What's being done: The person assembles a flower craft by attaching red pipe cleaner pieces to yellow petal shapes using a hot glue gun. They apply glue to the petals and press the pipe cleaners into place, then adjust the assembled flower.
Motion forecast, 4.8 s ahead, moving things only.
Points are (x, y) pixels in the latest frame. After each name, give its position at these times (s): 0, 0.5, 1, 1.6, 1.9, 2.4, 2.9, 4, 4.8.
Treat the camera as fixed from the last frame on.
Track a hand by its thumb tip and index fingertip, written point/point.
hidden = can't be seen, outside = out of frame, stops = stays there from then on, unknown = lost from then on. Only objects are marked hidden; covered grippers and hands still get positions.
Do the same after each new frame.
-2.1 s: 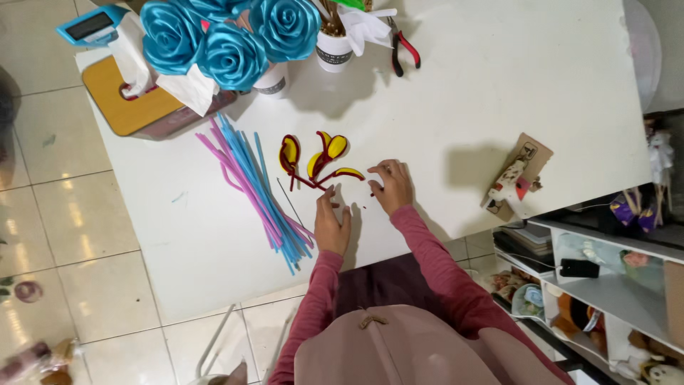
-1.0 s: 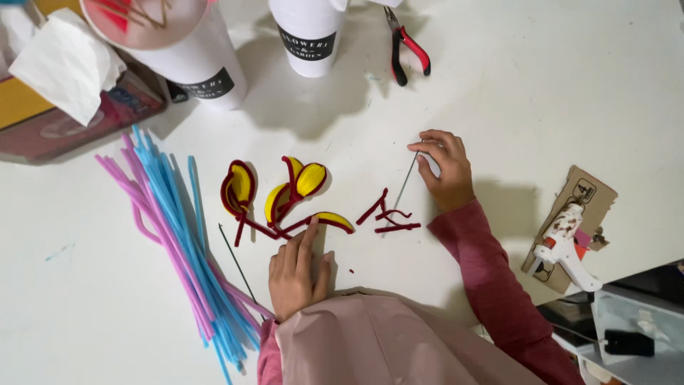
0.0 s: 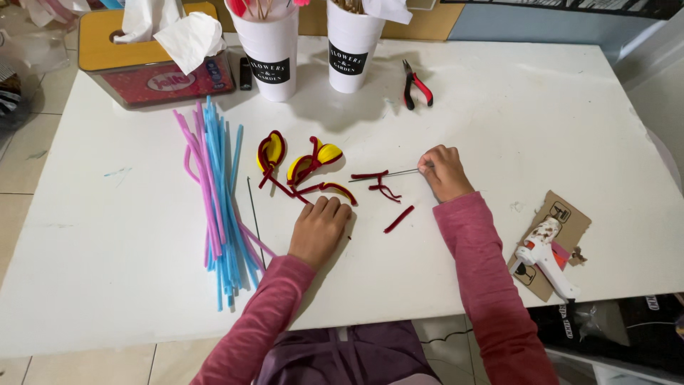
thin green floral wire: (393, 173) (400, 161) (401, 157) (400, 150) stops
short straight red pipe cleaner piece: (369, 175) (369, 175) (369, 175) (369, 175) (369, 175) (369, 175) (365, 149) (406, 153) (404, 145)
short straight red pipe cleaner piece: (399, 219) (399, 219) (399, 219) (399, 219) (399, 219) (399, 219) (399, 219) (416, 176) (423, 167)
twisted red pipe cleaner piece: (385, 190) (385, 190) (385, 190) (385, 190) (363, 160) hidden hidden hidden (425, 159)
yellow petal with red edge: (339, 190) (339, 190) (339, 190) (339, 190) (335, 161) stops
yellow petal with red edge: (329, 154) (329, 154) (329, 154) (329, 154) (329, 154) (317, 140) (320, 142) (324, 142) (327, 143)
left hand: (342, 214)/(343, 217) (353, 207)/(352, 203) (310, 171)/(314, 162) (327, 179)/(325, 177) (325, 174)/(320, 172) (310, 165)/(303, 153) (308, 166)/(307, 153) (314, 176)/(318, 158) (324, 173)/(325, 157)
right hand: (422, 167)/(422, 168) (436, 159)/(436, 150) (436, 164)/(435, 159) (420, 178)/(419, 164) (370, 199)/(368, 180) (393, 177)/(387, 174) (382, 169)/(377, 155) (412, 190)/(413, 181) (409, 160)/(410, 149)

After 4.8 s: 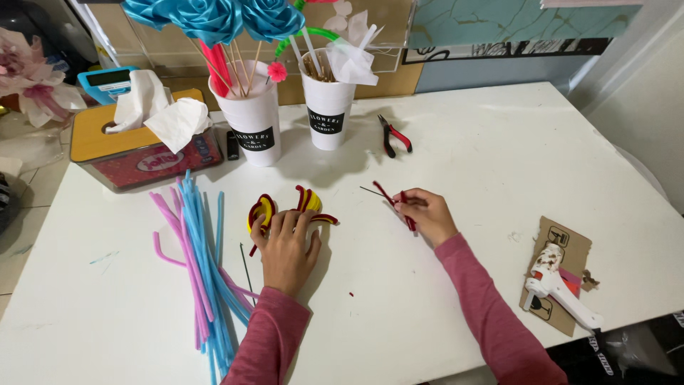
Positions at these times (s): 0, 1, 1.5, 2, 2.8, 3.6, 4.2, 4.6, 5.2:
short straight red pipe cleaner piece: (384, 194) (382, 225) (373, 220) (369, 218) (434, 187) (435, 167) stops
short straight red pipe cleaner piece: (407, 213) (384, 240) (371, 241) (362, 236) (440, 192) (439, 174) stops
twisted red pipe cleaner piece: (404, 205) (372, 229) (365, 235) (356, 230) (345, 223) (340, 223) (347, 227) (353, 224) (403, 190)
left hand: (313, 232)/(311, 215) (375, 248)/(361, 226) (367, 243)/(361, 237) (357, 237)/(352, 234) (349, 232)/(343, 228) (346, 231)/(341, 222) (344, 231)/(348, 217) (347, 231)/(343, 214) (306, 226)/(300, 213)
right hand: (396, 207)/(395, 197) (370, 227)/(369, 215) (368, 222)/(357, 220) (364, 219)/(347, 215) (436, 194)/(428, 189) (342, 244)/(345, 227) (349, 234)/(354, 229) (350, 237)/(354, 232) (402, 197)/(407, 192)

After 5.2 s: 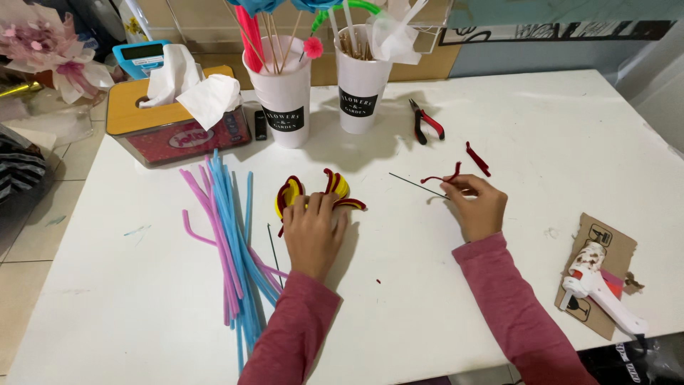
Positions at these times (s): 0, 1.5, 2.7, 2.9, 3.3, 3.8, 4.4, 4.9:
thin green floral wire: (425, 188) (421, 193) (386, 224) (387, 226) (388, 229) (402, 213) (431, 222) (443, 224)
yellow petal with red edge: (348, 203) (334, 201) (332, 201) (329, 202) (335, 211) (341, 187) (351, 188) (340, 198)
left hand: (340, 210)/(335, 197) (358, 209)/(366, 198) (357, 213)/(367, 196) (354, 213)/(366, 196) (360, 217)/(373, 200) (350, 211)/(370, 197) (364, 218)/(375, 198) (376, 226)/(381, 212)
right hand: (441, 186)/(446, 180) (426, 199)/(430, 198) (394, 233)/(395, 229) (393, 235)/(394, 231) (392, 235)/(392, 232) (412, 220)/(409, 216) (421, 219)/(421, 215) (633, 309)/(639, 279)

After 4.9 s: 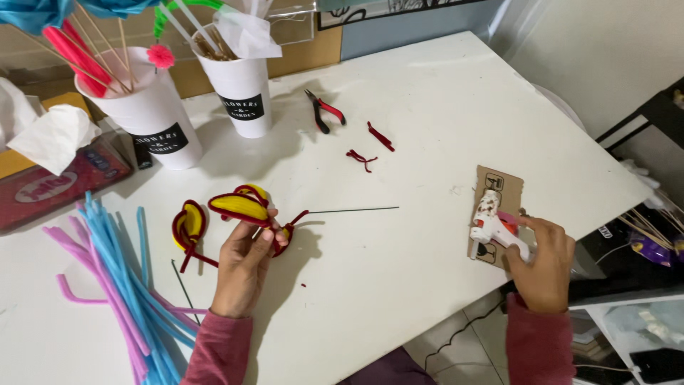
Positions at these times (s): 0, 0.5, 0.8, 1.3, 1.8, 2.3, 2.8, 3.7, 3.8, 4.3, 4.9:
yellow petal with red edge: (238, 207) (279, 203) (267, 215) (259, 209) (284, 218) (290, 226) (257, 207) (238, 205) (232, 203) (229, 216) (218, 223)
white hot glue gun: (493, 225) (496, 213) (545, 203) (384, 226) (498, 221) (528, 226) (531, 225) (518, 224) (515, 212) (469, 217) (455, 222)
left hand: (269, 232)/(274, 215) (295, 239)/(306, 240) (291, 241)/(298, 227) (279, 241)/(281, 226) (282, 251)/(300, 242) (280, 259)/(301, 254) (249, 238)/(276, 236) (236, 234)/(255, 232) (238, 233)/(255, 226) (259, 236)/(262, 232) (251, 239)/(252, 223)
right hand: (517, 248)/(517, 221) (502, 234)/(509, 212) (554, 222)/(533, 212) (401, 223)/(374, 248) (511, 226)/(485, 241) (546, 224)/(510, 245) (544, 226)/(512, 239) (517, 222)/(492, 231) (505, 222)/(497, 226) (477, 240)/(498, 208) (282, 231)/(273, 227)

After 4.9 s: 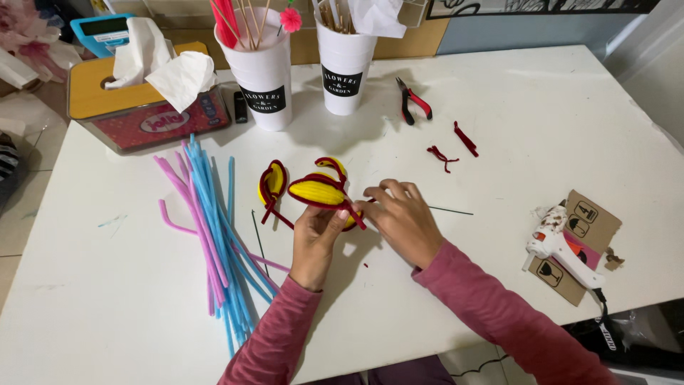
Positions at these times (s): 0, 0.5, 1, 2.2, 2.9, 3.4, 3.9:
yellow petal with red edge: (316, 192) (323, 191) (352, 204) (356, 220) (357, 220) (327, 196) (337, 196)
yellow petal with red edge: (352, 218) (364, 195) (405, 192) (408, 208) (407, 212) (398, 204) (376, 217)
left hand: (344, 213)/(345, 199) (351, 214)/(349, 199) (372, 222)/(370, 212) (371, 225)/(369, 217) (374, 224)/(371, 214) (356, 212)/(352, 200) (365, 217)/(360, 205)
right hand: (367, 212)/(359, 207) (371, 215)/(370, 208) (388, 218)/(385, 204) (373, 232)/(382, 214) (375, 232)/(379, 211) (402, 230)/(398, 223) (432, 213)/(433, 213)

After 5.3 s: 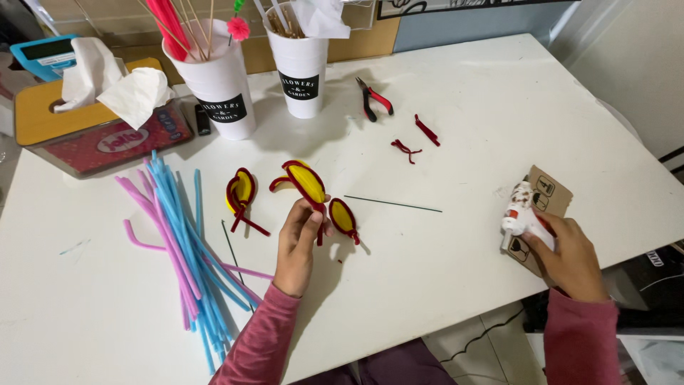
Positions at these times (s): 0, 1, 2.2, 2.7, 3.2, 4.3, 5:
yellow petal with red edge: (305, 181) (302, 224) (311, 222) (314, 212) (314, 210) stops
white hot glue gun: (522, 218) (422, 247) (409, 241) stops
left hand: (317, 213)/(323, 217) (343, 231)/(340, 230) (343, 233)/(337, 225) (335, 226)/(336, 222) stops
right hand: (527, 236)/(536, 213) (447, 261)/(406, 279) (429, 252)/(399, 273) (430, 252)/(400, 274) (429, 249)/(399, 272) (431, 248)/(401, 275) (432, 251)/(403, 276)

